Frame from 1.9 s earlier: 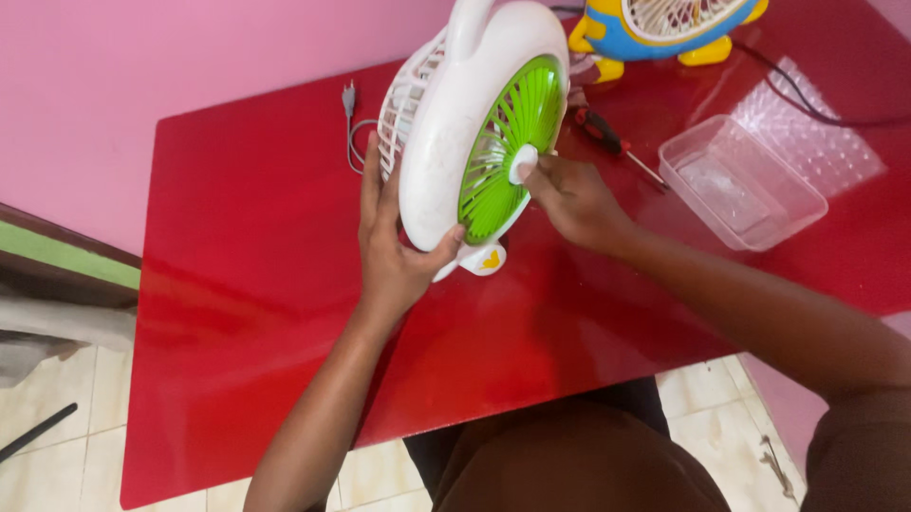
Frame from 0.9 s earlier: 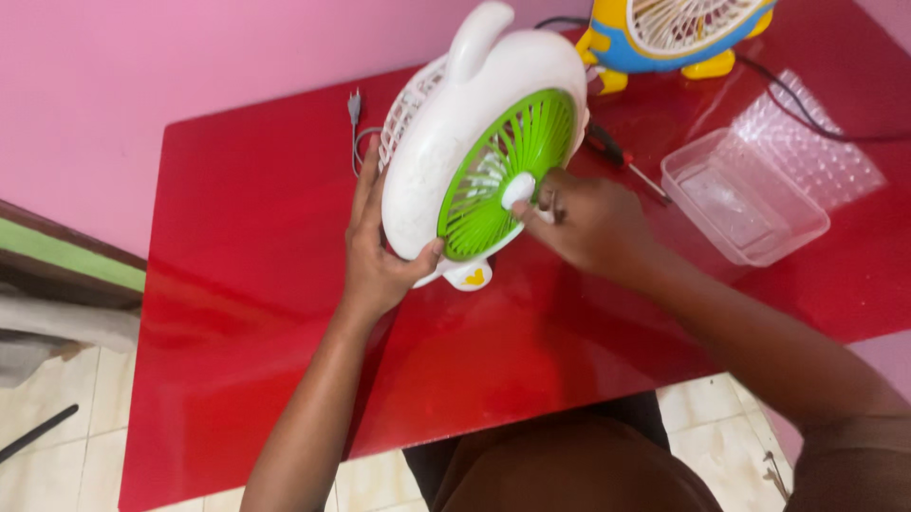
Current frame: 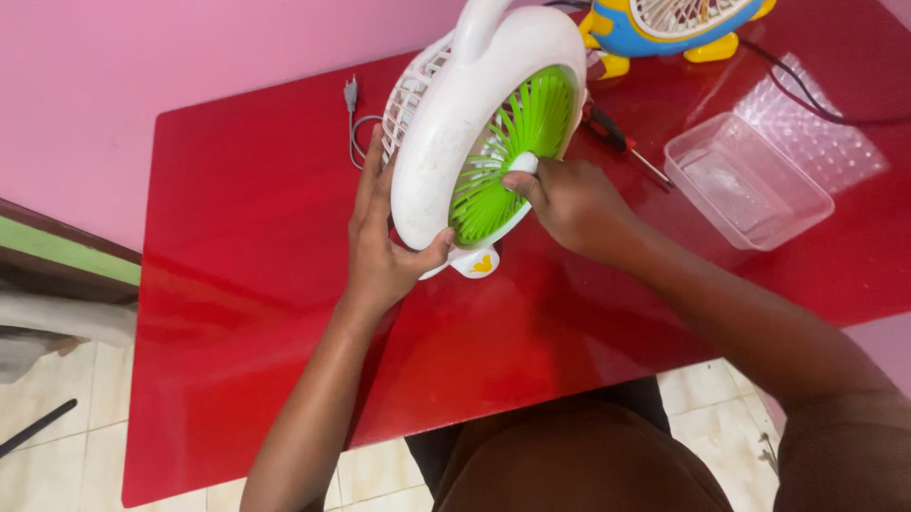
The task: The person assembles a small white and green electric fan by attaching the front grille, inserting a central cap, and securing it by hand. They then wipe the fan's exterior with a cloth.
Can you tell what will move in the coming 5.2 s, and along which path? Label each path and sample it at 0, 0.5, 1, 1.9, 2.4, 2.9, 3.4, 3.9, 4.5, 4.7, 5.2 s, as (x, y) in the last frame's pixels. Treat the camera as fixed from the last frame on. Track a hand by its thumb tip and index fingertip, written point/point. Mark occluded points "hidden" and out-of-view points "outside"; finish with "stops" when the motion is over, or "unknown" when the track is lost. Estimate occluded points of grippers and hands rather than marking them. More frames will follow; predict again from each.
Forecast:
white and green electric fan: (487, 135) (492, 138) (498, 185) (506, 215) (504, 213) (508, 210) (497, 217) (455, 126) (450, 119) (449, 123) (455, 112)
left hand: (453, 232)/(403, 145) (454, 232)/(407, 144) (396, 204)/(380, 164) (535, 193)/(482, 208) (526, 208)/(488, 178) (508, 213)/(509, 174) (391, 155)/(370, 160) (395, 153)/(357, 130) (415, 170)/(356, 120) (416, 174)/(356, 123) (426, 188)/(358, 133)
right hand: (506, 181)/(532, 189) (519, 189)/(556, 170) (575, 118)/(582, 118) (575, 151)/(578, 135) (572, 152)/(576, 136) (570, 151)/(574, 143) (584, 149)/(578, 129) (551, 82)/(548, 26) (527, 189)/(514, 151) (524, 307)/(537, 311) (527, 195)/(525, 164)

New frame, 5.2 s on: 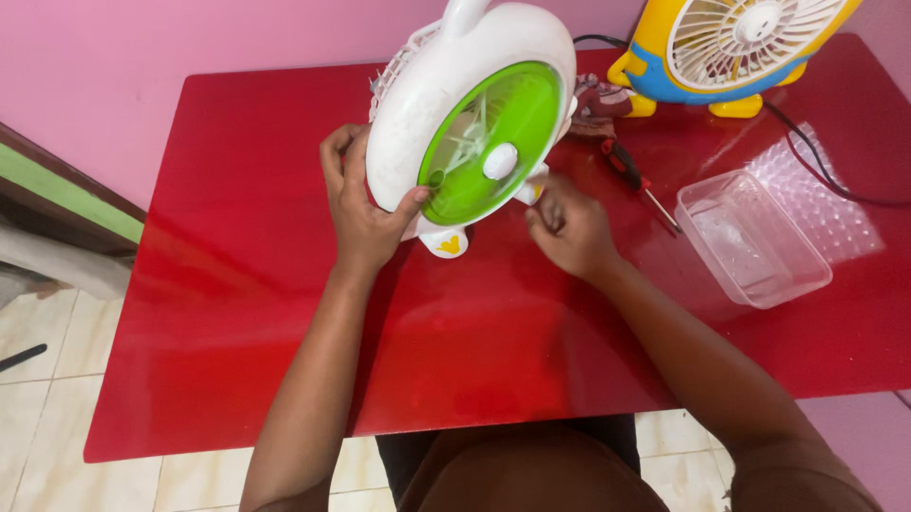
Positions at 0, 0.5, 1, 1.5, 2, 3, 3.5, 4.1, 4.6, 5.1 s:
right hand: (530, 215)/(533, 184) (545, 177)/(554, 96) (498, 216)/(517, 214) (493, 176)/(526, 159) (492, 171)/(522, 166) (512, 271)/(534, 275) (524, 264)/(546, 253) (518, 282)/(533, 285) (513, 268)/(513, 262) (508, 261)/(504, 258)

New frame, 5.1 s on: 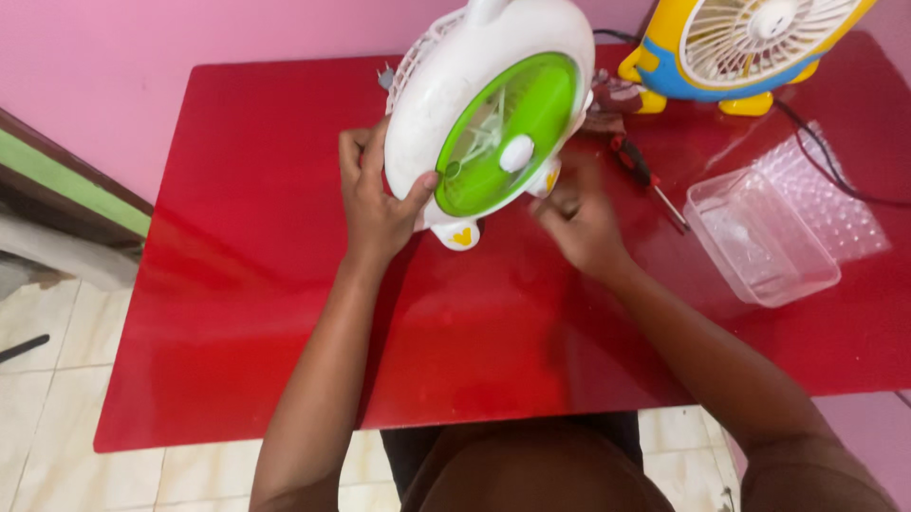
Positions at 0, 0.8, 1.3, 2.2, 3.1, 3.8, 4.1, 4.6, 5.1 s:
white and green electric fan: (491, 115) (493, 119) (493, 120) (494, 122) (494, 128) stops
left hand: (444, 186)/(397, 128) (448, 185)/(401, 125) (444, 182)/(400, 121) (434, 176)/(394, 122) (434, 178)/(395, 125) (415, 172)/(378, 124) stops
right hand: (516, 258)/(512, 255) (507, 175)/(539, 161) (562, 165)/(580, 106) (547, 233)/(565, 226) (568, 187)/(587, 124) (560, 203)/(585, 215) (564, 193)/(583, 146) (545, 210)/(574, 144) (536, 237)/(533, 195)

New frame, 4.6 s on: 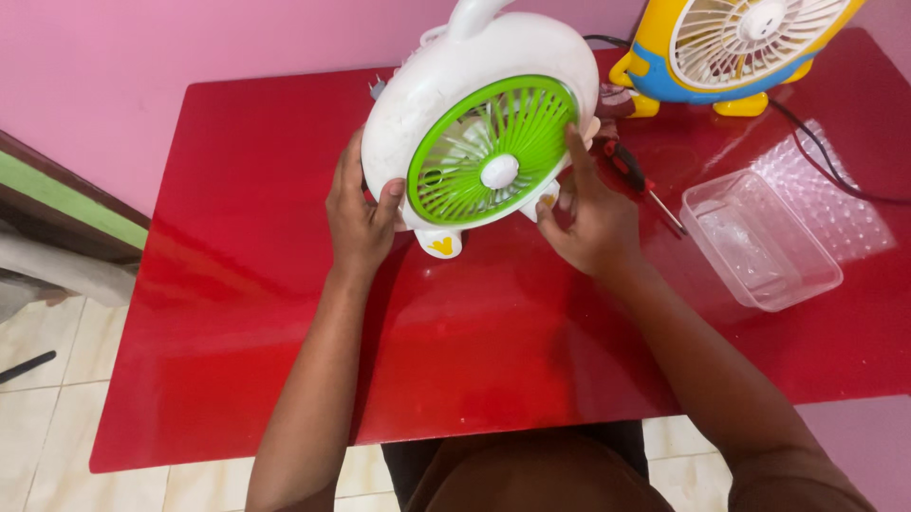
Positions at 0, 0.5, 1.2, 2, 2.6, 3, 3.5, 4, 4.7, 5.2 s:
white and green electric fan: (481, 131) (481, 129) (482, 123) (483, 109) (487, 120) (467, 121) stops
left hand: (404, 171)/(367, 125) (406, 171)/(366, 125) (404, 170)/(366, 123) (405, 168)/(366, 119) (417, 175)/(372, 119) (380, 162)/(345, 133) (359, 157)/(362, 157) (385, 182)/(359, 142) (361, 169)/(350, 135) (341, 160)/(363, 169)
right hand: (540, 206)/(567, 139) (532, 234)/(527, 192) (548, 211)/(553, 209) (509, 277)/(519, 277) (567, 202)/(576, 206) (548, 219)/(556, 193) (540, 232)/(544, 210) (535, 226)/(544, 213) (535, 230)/(544, 221) (590, 159)/(586, 126)

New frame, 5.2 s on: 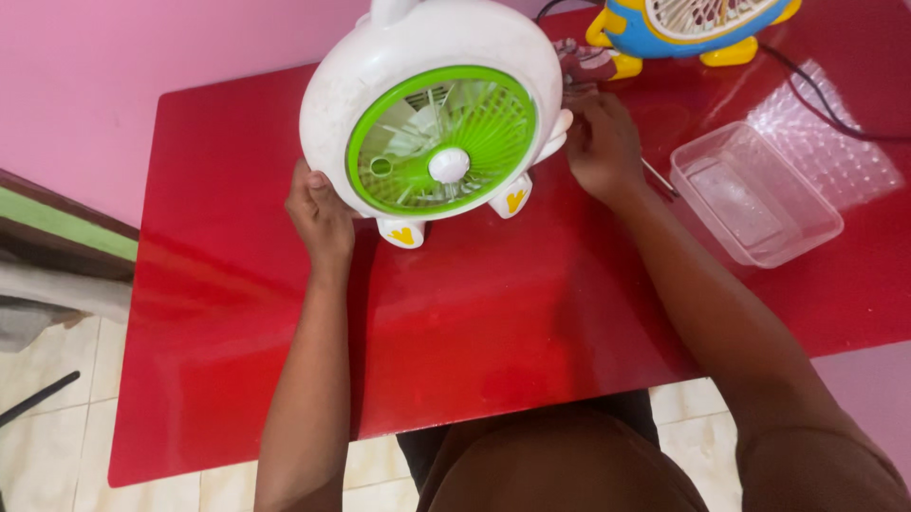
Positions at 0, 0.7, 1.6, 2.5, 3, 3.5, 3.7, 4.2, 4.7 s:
white and green electric fan: (433, 117) (441, 119) (451, 129) (449, 126) (454, 120) (450, 116) (446, 121) (458, 124) (461, 122)
pink and red striped cloth: (587, 65) outside (495, 90) (473, 164) (474, 131) (484, 134) (504, 89) (467, 39) (506, 47)
left hand: (311, 172)/(338, 177) (313, 179)/(329, 178) (443, 59)/(392, 41) (430, 95)/(372, 53) (444, 93)/(398, 22) (444, 95)/(379, 10) (442, 94)/(372, 6) (441, 94)/(389, 14) (434, 81)/(388, 15)
right hand: (572, 142)/(564, 109) (581, 11)/outside (479, 141)/(488, 112) (457, 215)/(461, 185) (461, 177)/(458, 128) (465, 177)/(466, 128) (486, 115)/(495, 61) (467, 58)/(478, 30) (460, 103)/(467, 50)

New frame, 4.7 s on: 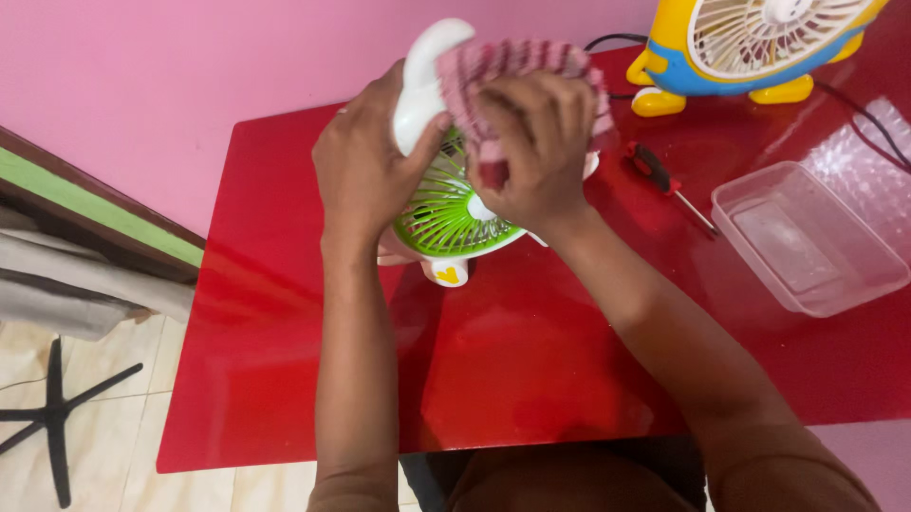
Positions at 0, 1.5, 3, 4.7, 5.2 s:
white and green electric fan: (477, 156) (473, 165) (469, 173) (492, 176) (494, 178)
pink and red striped cloth: (520, 88) (529, 103) (430, 154) stops
left hand: (451, 119)/(409, 59) (438, 116)/(412, 62) (417, 134)/(376, 100) (420, 116)/(382, 50) (404, 135)/(376, 84)
right hand: (477, 138)/(483, 90) (521, 110)/(521, 72) (716, 253)/(683, 206) unknown

